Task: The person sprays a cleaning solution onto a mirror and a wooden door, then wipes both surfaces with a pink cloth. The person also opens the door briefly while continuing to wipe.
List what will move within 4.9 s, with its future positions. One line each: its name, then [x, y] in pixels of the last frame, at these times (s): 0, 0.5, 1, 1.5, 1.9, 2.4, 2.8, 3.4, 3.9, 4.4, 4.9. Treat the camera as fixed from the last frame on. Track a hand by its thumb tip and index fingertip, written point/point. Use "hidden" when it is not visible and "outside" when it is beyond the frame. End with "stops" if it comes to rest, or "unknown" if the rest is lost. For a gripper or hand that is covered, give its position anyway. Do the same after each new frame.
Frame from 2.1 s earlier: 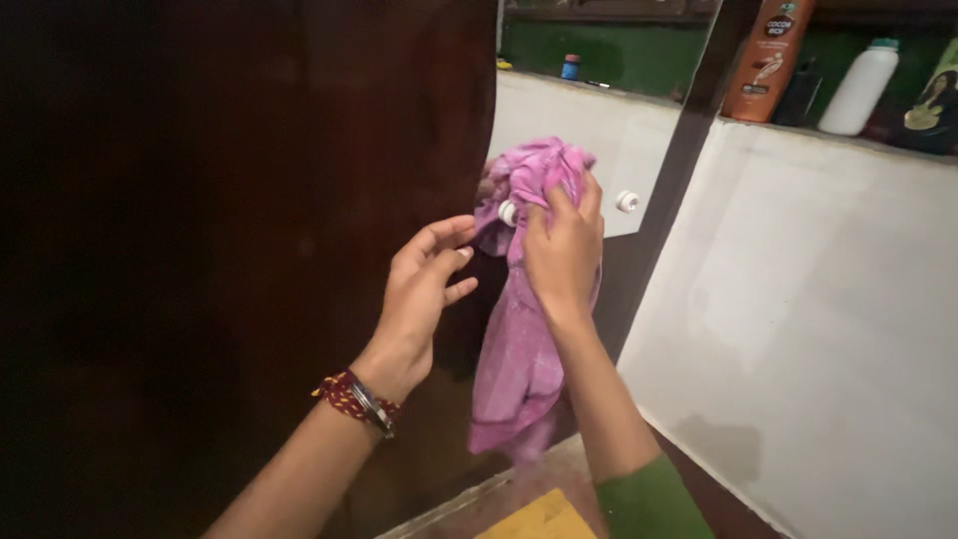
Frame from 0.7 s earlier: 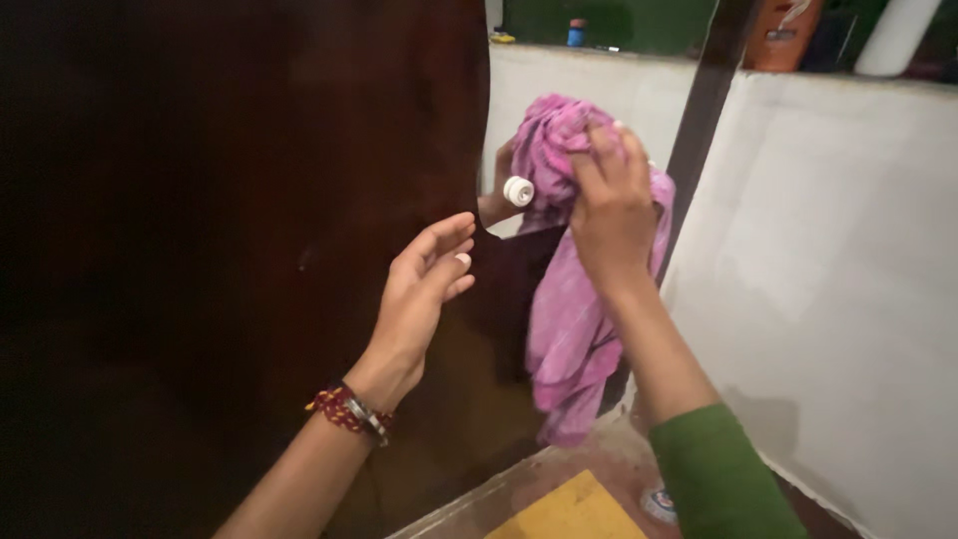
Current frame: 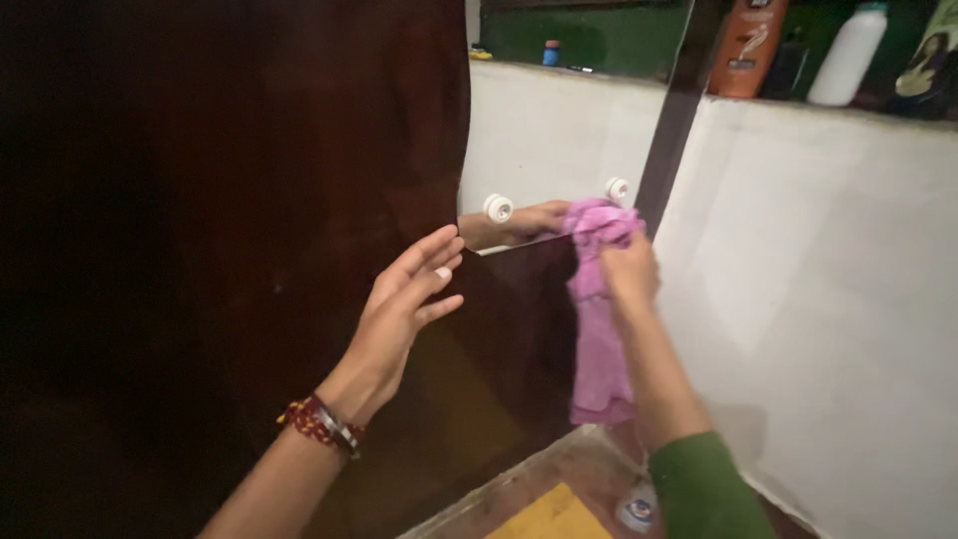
pink cloth: [602, 292] [517, 338] [539, 234] [566, 322] [624, 326] [548, 308] [582, 218] [606, 103] [704, 54] [658, 210] [584, 289]
left hand: [443, 267]/[452, 229] [431, 238]/[440, 206] [402, 250]/[415, 214] [410, 241]/[420, 207] [403, 262]/[414, 223] [494, 282]/[498, 229] [569, 157]/[588, 108] outside outside outside [532, 239]/[548, 208]
right hand: [605, 238]/[625, 224] [532, 243]/[552, 221] [479, 194]/[487, 160] [506, 274]/[490, 257] [613, 233]/[627, 215] [541, 230]/[564, 190] [592, 162]/[628, 134] [594, 55]/outside outside [685, 136]/[724, 129] [563, 292]/[589, 264]

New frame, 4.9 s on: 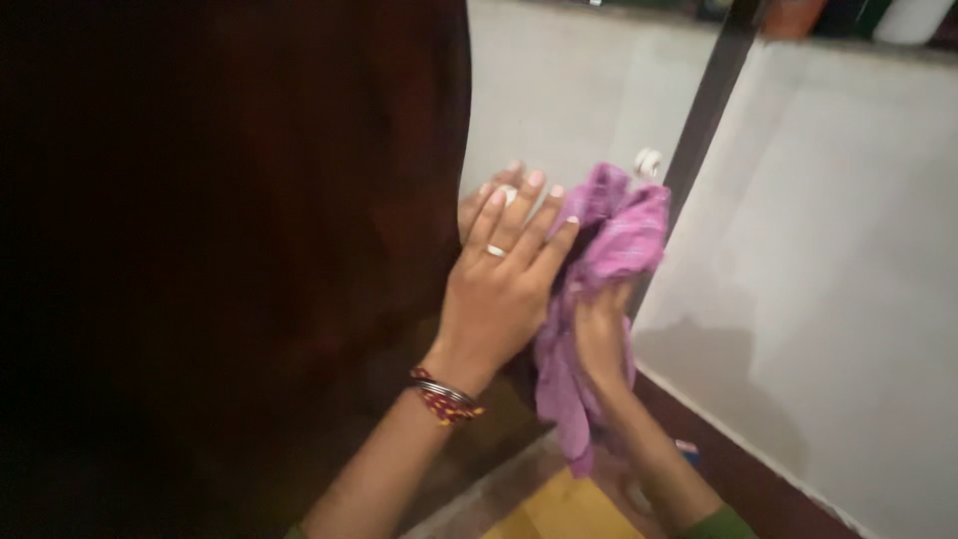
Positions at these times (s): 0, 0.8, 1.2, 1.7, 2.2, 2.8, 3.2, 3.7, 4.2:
pink cloth: [599, 284] [581, 328] [486, 414] [577, 354] [514, 466] [558, 434] [533, 316] [548, 355] [543, 355]
left hand: [550, 252]/[570, 214] [477, 359]/[503, 299] [492, 351]/[529, 290] [474, 377]/[506, 336] [515, 402]/[534, 369] [557, 404]/[560, 332] [520, 343]/[554, 314] [547, 372]/[556, 361] [542, 375]/[551, 361]
right hand: [576, 289]/[604, 255] [573, 302]/[595, 266] [485, 403]/[490, 383] [592, 310]/[609, 281] [513, 434]/[508, 420] [566, 353]/[554, 349] [658, 329]/[644, 294] [635, 294]/[639, 243] [631, 289]/[641, 244]

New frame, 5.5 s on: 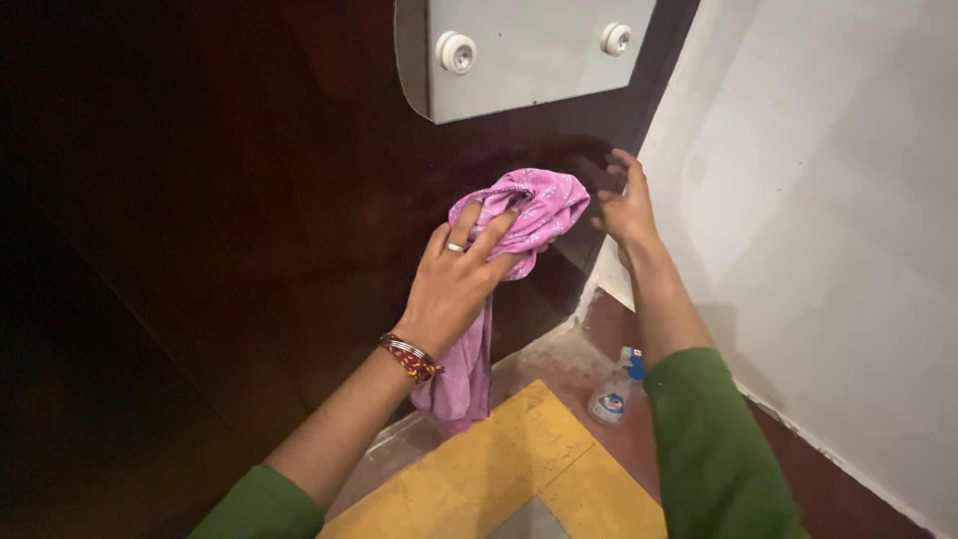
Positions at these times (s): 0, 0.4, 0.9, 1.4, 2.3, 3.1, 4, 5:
pink cloth: [497, 252] [496, 260] [534, 206] [573, 257] [379, 289] [500, 284] [485, 368] [484, 370]
clear spray bottle with blue trigger: [615, 392] [615, 392] [615, 392] [615, 392] [615, 392] [615, 392] [636, 397] [635, 396]
left hand: [498, 268]/[512, 252] [498, 270]/[511, 254] [548, 273]/[544, 171] [467, 308]/[483, 243] [418, 299]/[444, 255] [509, 284]/[533, 259] [475, 373]/[492, 362] [477, 374]/[495, 365]
right hand: [606, 210]/[611, 157] [576, 246]/[563, 219] [532, 212]/[549, 160] [607, 187]/[615, 173] [428, 235]/[404, 235] [638, 383]/[627, 350] [632, 380]/[633, 373] [631, 369]/[639, 370]

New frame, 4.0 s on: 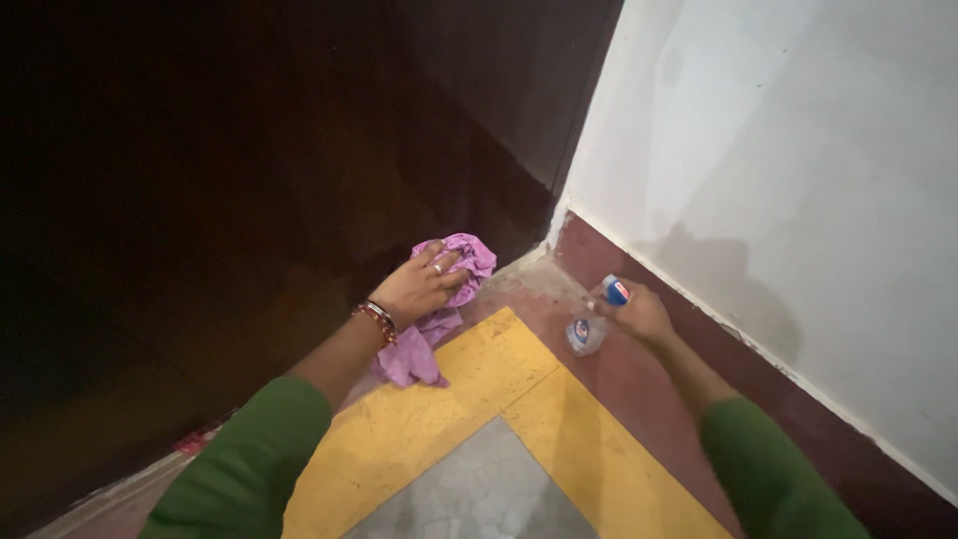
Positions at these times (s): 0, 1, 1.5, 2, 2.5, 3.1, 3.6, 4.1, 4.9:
pink cloth: [440, 295] [439, 296] [440, 297] [441, 297] [438, 304] [488, 246] [618, 50] [559, 240] [599, 116]
left hand: [428, 299]/[448, 288] [430, 301]/[450, 291] [430, 301]/[448, 294] [441, 301]/[458, 286] [435, 312]/[452, 301] [490, 250]/[514, 193] [443, 248]/[478, 180] [455, 256]/[479, 222] [442, 260]/[472, 232]
right hand: [593, 304]/[595, 297] [594, 293]/[603, 295] [595, 291]/[604, 286] [589, 282]/[600, 282] [587, 288]/[594, 293] [510, 280]/[504, 264] [603, 47]/[631, 19] [540, 241]/[537, 234] [582, 111]/[582, 105]

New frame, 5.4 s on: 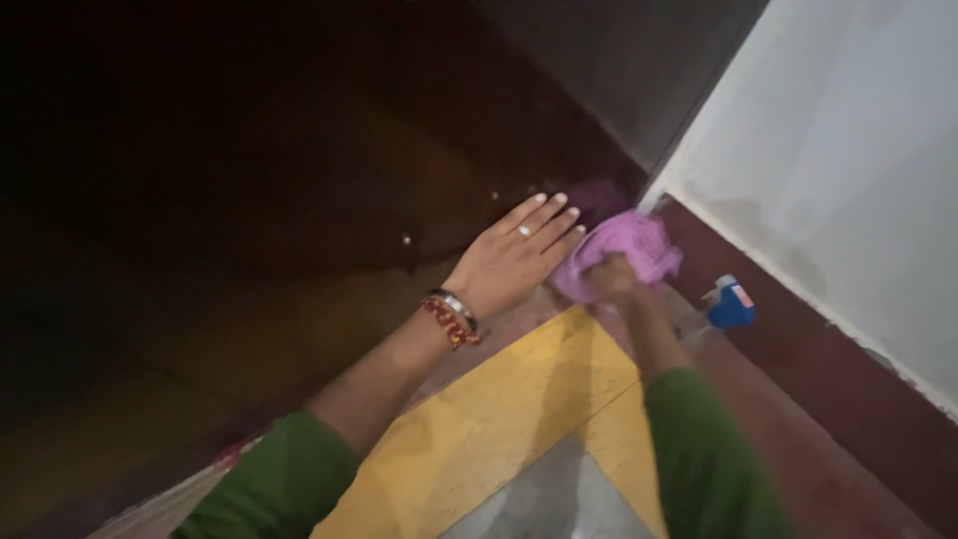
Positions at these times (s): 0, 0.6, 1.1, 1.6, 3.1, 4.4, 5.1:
pink cloth: [621, 255] [735, 57] [656, 193] [618, 278] [615, 257] [650, 32] [508, 330]
left hand: [539, 259]/[575, 225] [504, 252]/[545, 210] [501, 235]/[528, 195] [512, 249]/[527, 214] [516, 286]/[534, 257] [488, 237]/[507, 200] [501, 252]/[539, 205]
right hand: [601, 276]/[603, 268] [740, 41]/outside [622, 202]/[624, 202] [630, 232]/[638, 217] [584, 264]/[606, 230] [653, 84]/outside [503, 280]/[519, 259]

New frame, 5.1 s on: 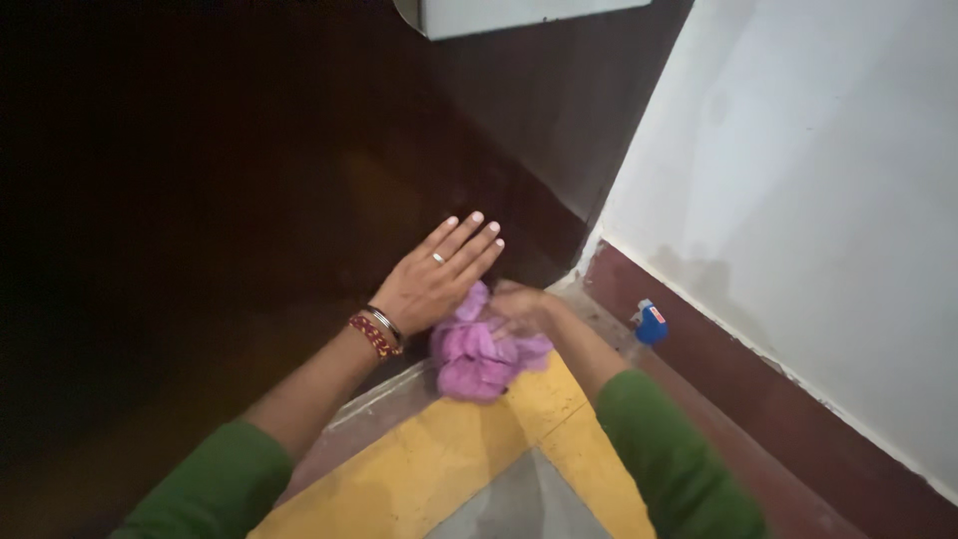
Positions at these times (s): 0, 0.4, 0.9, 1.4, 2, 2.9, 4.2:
pink cloth: [482, 352] [501, 228] [501, 341] [425, 258] [501, 263] [546, 298] [530, 305]
left hand: [471, 276]/[498, 241] [465, 242]/[493, 199] [449, 248]/[473, 214] [468, 258]/[509, 227] [504, 179]/[556, 114] [525, 292]/[543, 263] [481, 326]/[494, 299]
right hand: [476, 308]/[490, 293] [559, 143]/[567, 118] [498, 286]/[493, 287] [482, 149]/[467, 118] [537, 263]/[549, 156] [560, 261]/[565, 250] [542, 300]/[537, 274]

